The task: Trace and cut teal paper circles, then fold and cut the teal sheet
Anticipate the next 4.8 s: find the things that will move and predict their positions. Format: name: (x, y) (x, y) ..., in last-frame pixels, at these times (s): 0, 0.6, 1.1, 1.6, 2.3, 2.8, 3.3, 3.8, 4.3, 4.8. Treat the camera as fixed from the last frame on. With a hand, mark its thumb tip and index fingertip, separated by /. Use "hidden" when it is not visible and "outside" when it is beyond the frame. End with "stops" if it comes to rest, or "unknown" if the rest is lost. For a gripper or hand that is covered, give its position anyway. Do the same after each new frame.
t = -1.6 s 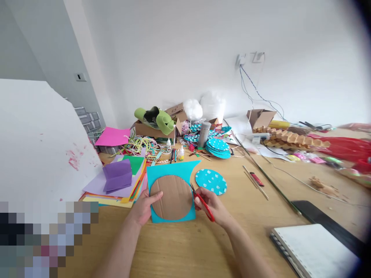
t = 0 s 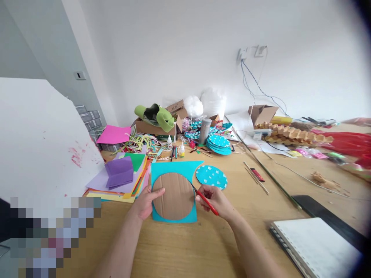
red-handled scissors: (206, 202) (206, 202) (206, 202) (207, 203) (209, 206) (212, 208) (213, 211) (216, 212) (215, 184) (213, 181)
brown cardboard circle: (173, 196) (174, 198) (174, 199) (175, 201) (177, 205) (178, 207) (177, 209) (177, 209) (177, 187) (176, 185)
teal paper sheet: (175, 168) (176, 168) (176, 169) (177, 171) (181, 177) (181, 179) (181, 182) (182, 182) (185, 157) (182, 156)
left hand: (166, 190)/(169, 182) (167, 190)/(170, 183) (167, 192)/(171, 186) (168, 194)/(174, 188) (170, 199)/(176, 191) (172, 200)/(175, 192) (172, 203)/(176, 196) (174, 204)/(175, 203) (174, 175)/(181, 163) (171, 175)/(176, 162)
right hand: (193, 200)/(202, 200) (193, 201)/(202, 201) (193, 202)/(202, 201) (193, 206)/(203, 202) (196, 210)/(206, 205) (199, 213)/(208, 207) (198, 216)/(212, 210) (201, 219)/(212, 211) (197, 187)/(210, 184) (196, 185)/(209, 181)

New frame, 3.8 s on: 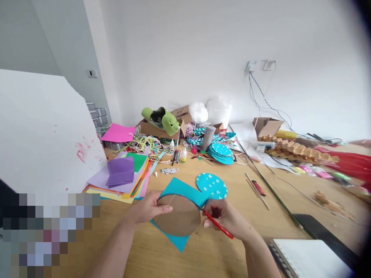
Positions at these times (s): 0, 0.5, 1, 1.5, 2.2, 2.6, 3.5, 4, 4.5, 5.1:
red-handled scissors: (216, 222) (218, 194) (215, 191) (216, 192) (216, 193) (215, 194) (213, 195) stops
brown cardboard circle: (177, 215) (180, 192) (178, 190) (179, 191) (180, 192) (180, 194) (179, 196) (179, 196) (179, 196) (180, 200)
teal paper sheet: (184, 188) (189, 163) (186, 162) (186, 162) (186, 162) (187, 165) (188, 167) (188, 167) (188, 167) (189, 171)
left hand: (174, 210)/(175, 209) (177, 180)/(184, 168) (174, 180)/(180, 167) (175, 182)/(181, 171) (176, 184)/(183, 173) (177, 186)/(183, 175) (177, 188)/(183, 177) (178, 188)/(184, 178) (178, 188)/(184, 178) (179, 192)/(184, 185)
right hand: (200, 228)/(212, 221) (200, 195)/(212, 193) (199, 193)/(211, 190) (198, 194)/(211, 190) (198, 193)/(213, 191) (196, 195)/(211, 192) stops

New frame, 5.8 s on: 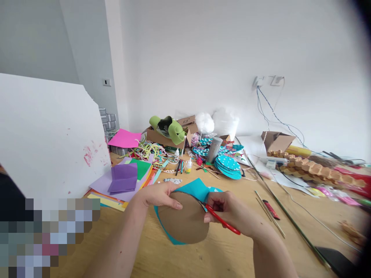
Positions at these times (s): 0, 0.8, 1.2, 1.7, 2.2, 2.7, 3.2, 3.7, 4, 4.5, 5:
red-handled scissors: (220, 219) (219, 219) (219, 220) (217, 217) (228, 199) (224, 198) (222, 197) (222, 198) (223, 199) (225, 203) (225, 202)
brown cardboard circle: (183, 218) (183, 219) (183, 219) (183, 218) (187, 187) (185, 183) (184, 184) (185, 185) (184, 185) (184, 190) (185, 190)
teal paper sheet: (197, 188) (197, 188) (197, 188) (197, 188) (216, 166) (212, 166) (212, 167) (213, 169) (213, 169) (213, 175) (213, 176)
left hand: (184, 211)/(188, 207) (184, 212)/(190, 204) (184, 212)/(191, 205) (184, 211)/(190, 202) (165, 175)/(173, 170) (176, 179)/(179, 169) (176, 180)/(179, 167) (178, 181)/(181, 170) (177, 181)/(180, 169) (177, 185)/(181, 172) (177, 185)/(181, 172)
right hand: (199, 217)/(215, 216) (198, 216)/(216, 214) (198, 218)/(214, 216) (198, 215)/(216, 213) (209, 190)/(222, 196) (208, 191)/(216, 197) (206, 190)/(214, 195) (204, 189)/(215, 196) (204, 190)/(220, 195) (205, 197)/(220, 200) (205, 195)/(220, 200)

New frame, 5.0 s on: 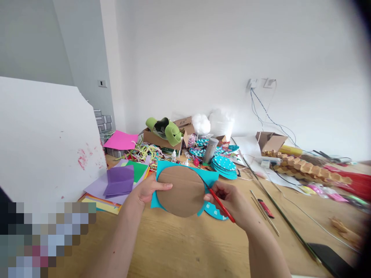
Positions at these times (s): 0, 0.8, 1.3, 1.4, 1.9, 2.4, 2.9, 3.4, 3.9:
red-handled scissors: (220, 203) (221, 206) (219, 208) (219, 208) (220, 211) (221, 211) (219, 210) (219, 215) (218, 216)
brown cardboard circle: (181, 192) (181, 195) (181, 197) (181, 198) (182, 200) (182, 200) (180, 200) (179, 203) (179, 206)
teal paper sheet: (209, 177) (208, 181) (207, 185) (206, 184) (205, 187) (171, 171) (170, 171) (172, 175) (174, 179)
left hand: (173, 187)/(177, 174) (173, 190)/(177, 176) (174, 193)/(179, 178) (174, 193)/(179, 177) (174, 195)/(179, 179) (173, 195)/(178, 181) (172, 196)/(178, 182) (173, 199)/(178, 185) (176, 204)/(182, 189)
right hand: (201, 197)/(216, 201) (202, 198)/(216, 203) (199, 202)/(214, 205) (199, 202)/(215, 205) (200, 204)/(215, 206) (201, 207)/(215, 208) (199, 205)/(216, 207) (198, 209)/(215, 209) (198, 211)/(215, 212)

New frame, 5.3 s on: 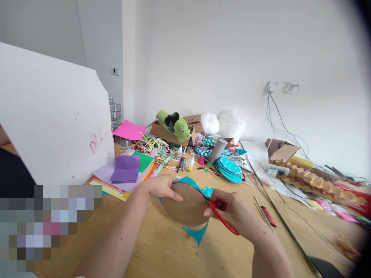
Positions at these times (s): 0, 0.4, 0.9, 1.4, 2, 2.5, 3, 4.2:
red-handled scissors: (220, 215) (219, 217) (218, 217) (219, 213) (226, 199) (229, 202) (230, 203) (233, 207)
brown cardboard circle: (185, 204) (185, 207) (185, 208) (187, 195) (190, 180) (191, 183) (193, 185) (195, 187)
teal paper sheet: (189, 181) (191, 185) (191, 187) (201, 175) (213, 161) (216, 166) (219, 171) (219, 174)
right hand: (202, 209)/(218, 212) (201, 209)/(216, 213) (200, 211)/(215, 214) (203, 207)/(218, 210) (209, 187)/(220, 194) (213, 193)/(220, 197) (211, 194)/(223, 198) (212, 197)/(228, 202)

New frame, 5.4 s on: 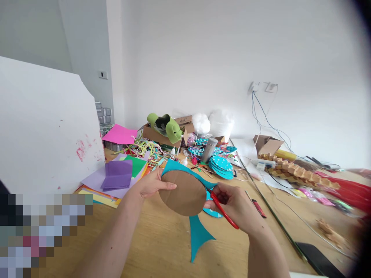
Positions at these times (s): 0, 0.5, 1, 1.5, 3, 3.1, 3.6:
red-handled scissors: (222, 208) (223, 210) (221, 209) (218, 210) (213, 210) stops
brown cardboard circle: (183, 193) (182, 194) (182, 195) (182, 198) (181, 201) stops
left hand: (178, 188)/(181, 179) (177, 189)/(181, 180) (177, 190)/(180, 184) (179, 194)/(183, 183) (180, 200)/(186, 191) (181, 201)/(188, 191) (180, 202)/(184, 196)

